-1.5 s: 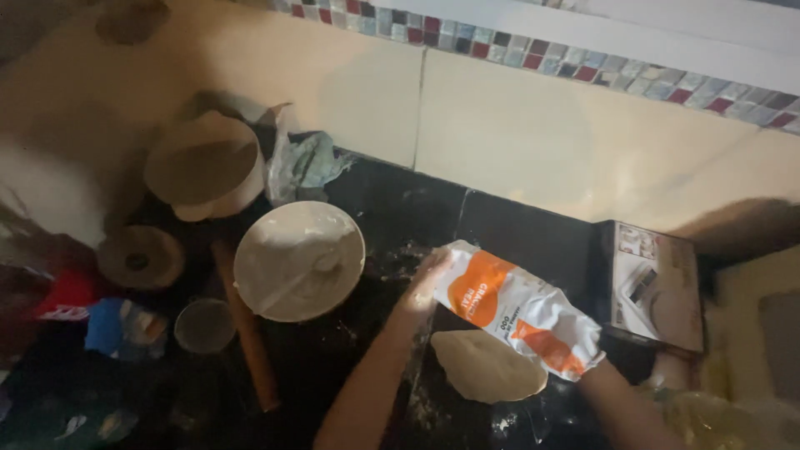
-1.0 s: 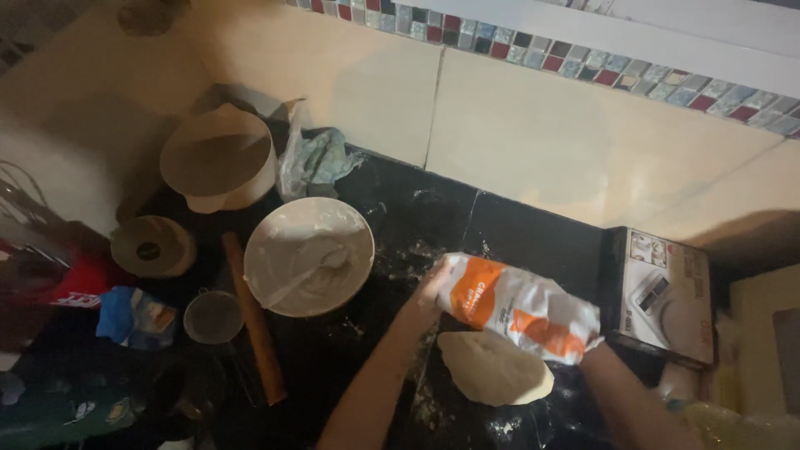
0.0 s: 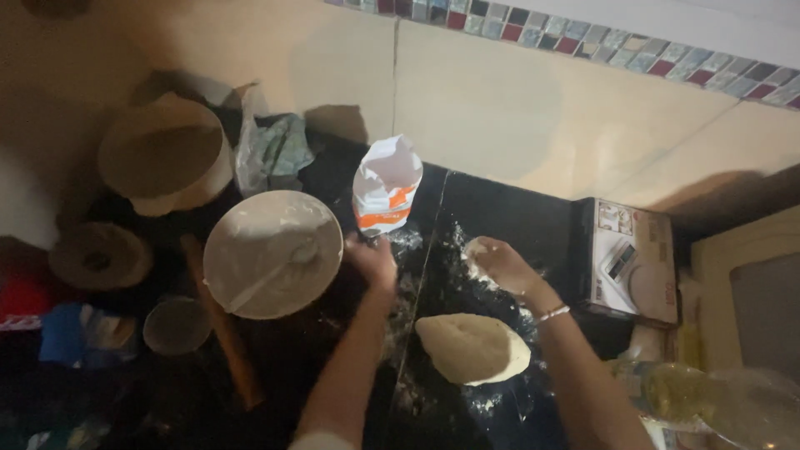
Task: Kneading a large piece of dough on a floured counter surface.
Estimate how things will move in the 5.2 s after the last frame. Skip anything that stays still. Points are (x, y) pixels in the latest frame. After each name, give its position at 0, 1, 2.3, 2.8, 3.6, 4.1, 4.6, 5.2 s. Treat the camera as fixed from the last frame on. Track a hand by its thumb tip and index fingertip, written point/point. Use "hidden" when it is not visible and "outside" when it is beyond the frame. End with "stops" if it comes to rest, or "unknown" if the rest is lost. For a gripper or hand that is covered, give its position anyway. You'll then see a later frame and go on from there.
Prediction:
large piece of dough: (472, 347) (396, 355) (444, 366) (462, 362) (455, 351) (448, 326) (456, 318) (474, 353)
left hand: (387, 240)/(366, 237) (377, 356)/(359, 328) (503, 419)/(508, 393) (405, 382)/(400, 366) (443, 368)/(436, 360) (453, 406)/(459, 364) (458, 406)/(463, 364) (478, 423)/(479, 389)
right hand: (474, 253)/(471, 251) (494, 287)/(499, 292) (405, 308)/(402, 285) (508, 311)/(496, 295) (464, 330)/(467, 336) (445, 336)/(459, 320) (453, 257)/(461, 249) (456, 356)/(462, 358)

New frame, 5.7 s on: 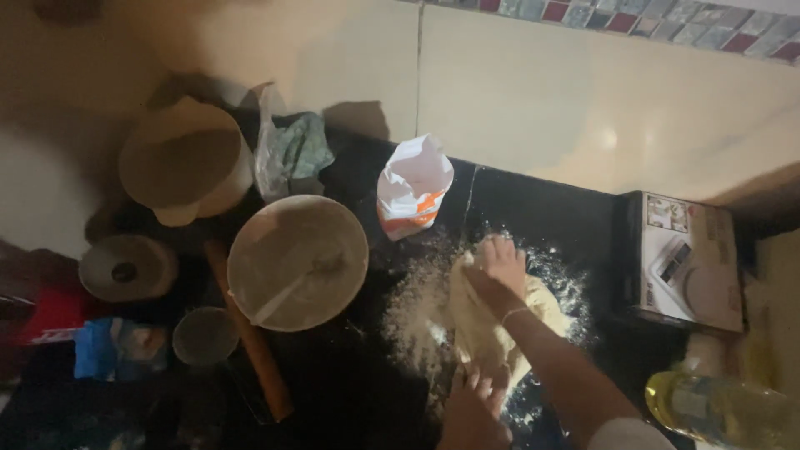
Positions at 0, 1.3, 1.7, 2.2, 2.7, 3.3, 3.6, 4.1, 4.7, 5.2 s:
large piece of dough: (492, 320) (496, 328) (508, 341) (504, 360) (502, 330) (538, 374) (535, 353) (516, 379) (512, 314) (515, 320)
left hand: (502, 417)/(507, 370) (499, 416)/(497, 385) (489, 439)/(495, 391) (446, 435)/(457, 420) (426, 421)/(420, 393) (518, 341)/(497, 311) (525, 309)/(521, 283) (529, 358)/(525, 365) (508, 251)/(498, 258) (522, 249)/(509, 268)
right hand: (467, 261)/(482, 253) (425, 285)/(445, 284) (463, 319)/(468, 330) (469, 352)/(497, 371) (440, 316)/(446, 322) (546, 351)/(544, 340) (574, 292)/(568, 294) (529, 378)/(523, 365) (513, 250)/(514, 248) (513, 254)/(514, 259)

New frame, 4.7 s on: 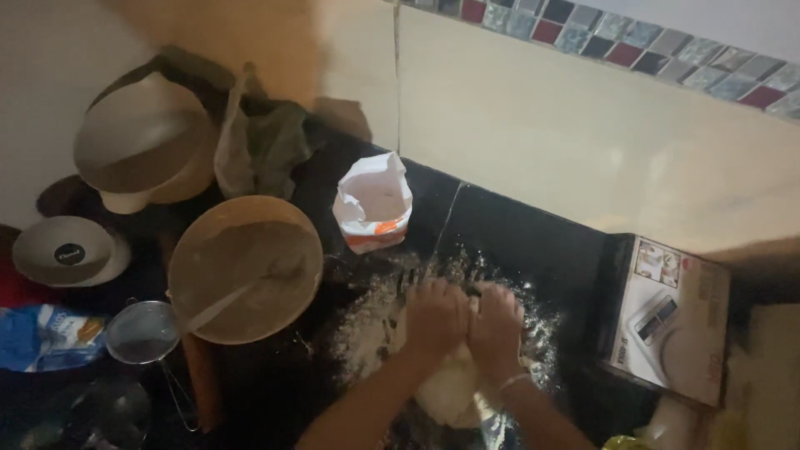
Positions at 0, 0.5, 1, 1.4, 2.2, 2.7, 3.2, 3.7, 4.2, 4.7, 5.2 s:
large piece of dough: (455, 369) (462, 371) outside (444, 441) (418, 389) (418, 449) (432, 445) (445, 351) (439, 395) outside (452, 348)
left hand: (464, 297)/(452, 302) (478, 297)/(463, 314) outside/(448, 449) (449, 442)/(442, 422) (468, 305)/(448, 310) (427, 372)/(435, 373) (440, 439)/(441, 417) (458, 292)/(448, 286) (449, 335)/(444, 315) outside/(427, 433) (466, 318)/(459, 297)
right hand: (468, 298)/(473, 293) (473, 297)/(475, 301) outside (447, 437)/(459, 432) (449, 371)/(457, 370) (441, 398)/(433, 403) (424, 440)/(429, 432) (473, 290)/(473, 283) (459, 332)/(462, 332) outside (477, 327)/(473, 308)

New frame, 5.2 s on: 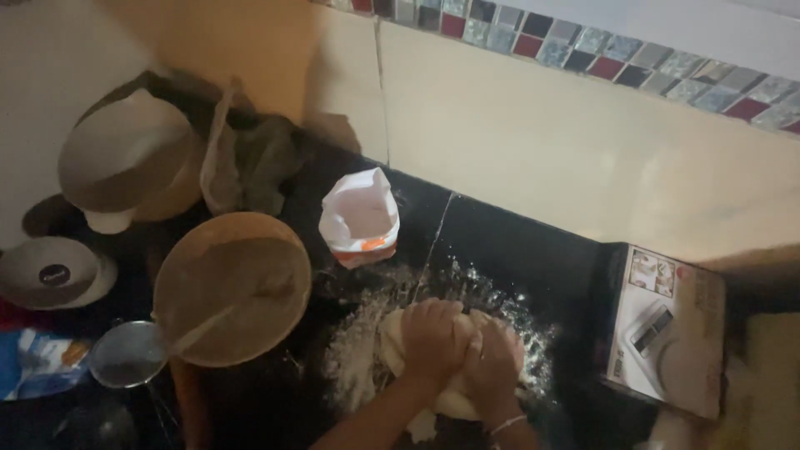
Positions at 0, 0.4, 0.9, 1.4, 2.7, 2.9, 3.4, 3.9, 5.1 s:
large piece of dough: (452, 359) (454, 317) (432, 436) outside (439, 445) outside outside (453, 377) outside
left hand: (466, 328)/(459, 306) (480, 266)/(473, 267) (462, 380)/(462, 382) outside (464, 367)/(451, 372) outside outside (469, 316)/(454, 312) outside
right hand: (478, 337)/(473, 317) (487, 292)/(495, 284) (477, 408)/(468, 382) (436, 447)/outside (496, 409)/(498, 400) (461, 425)/(465, 407) outside (481, 313)/(484, 315) outside

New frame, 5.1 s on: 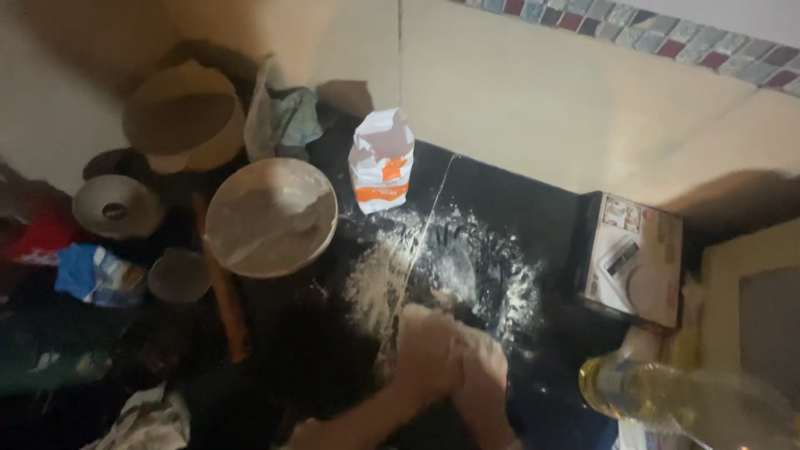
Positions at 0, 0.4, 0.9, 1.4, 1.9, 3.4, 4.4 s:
large piece of dough: (452, 341) (458, 314) (466, 255) (447, 320) (446, 342) (457, 336) (479, 244)
left hand: (461, 338)/(450, 343) (471, 284)/(464, 284) (494, 216)/(482, 216) (463, 300)/(460, 303) (445, 354)/(444, 337) (470, 304)/(448, 317) (491, 200)/(483, 194)
right hand: (437, 350)/(449, 345) (465, 295)/(466, 300) (491, 239)/(493, 246) (477, 269)/(464, 272) (463, 362)/(468, 354) (464, 323)/(463, 323) (498, 232)/(504, 229)

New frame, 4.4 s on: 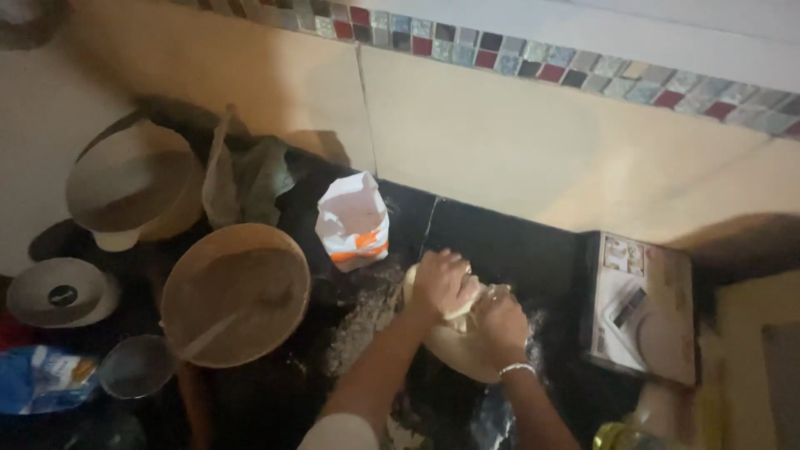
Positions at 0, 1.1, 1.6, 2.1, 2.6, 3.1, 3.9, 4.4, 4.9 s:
large piece of dough: (462, 328) (448, 430) (457, 348) (430, 377) (427, 448) (440, 406) (438, 372) (439, 431) (452, 365)
left hand: (472, 283)/(462, 274) outside/(445, 418) (454, 311)/(445, 314) (465, 298)/(441, 298) (422, 405)/(414, 404) (440, 390)/(432, 358) (464, 302)/(442, 308) (442, 417)/(432, 407) (450, 336)/(445, 315)
right hand: (482, 308)/(489, 304) (476, 435)/(477, 435) (479, 319)/(477, 312) (468, 378)/(471, 379) (445, 428)/(444, 415) (452, 398)/(454, 379) (476, 367)/(476, 372) (446, 443)/(448, 419) (477, 342)/(468, 330)

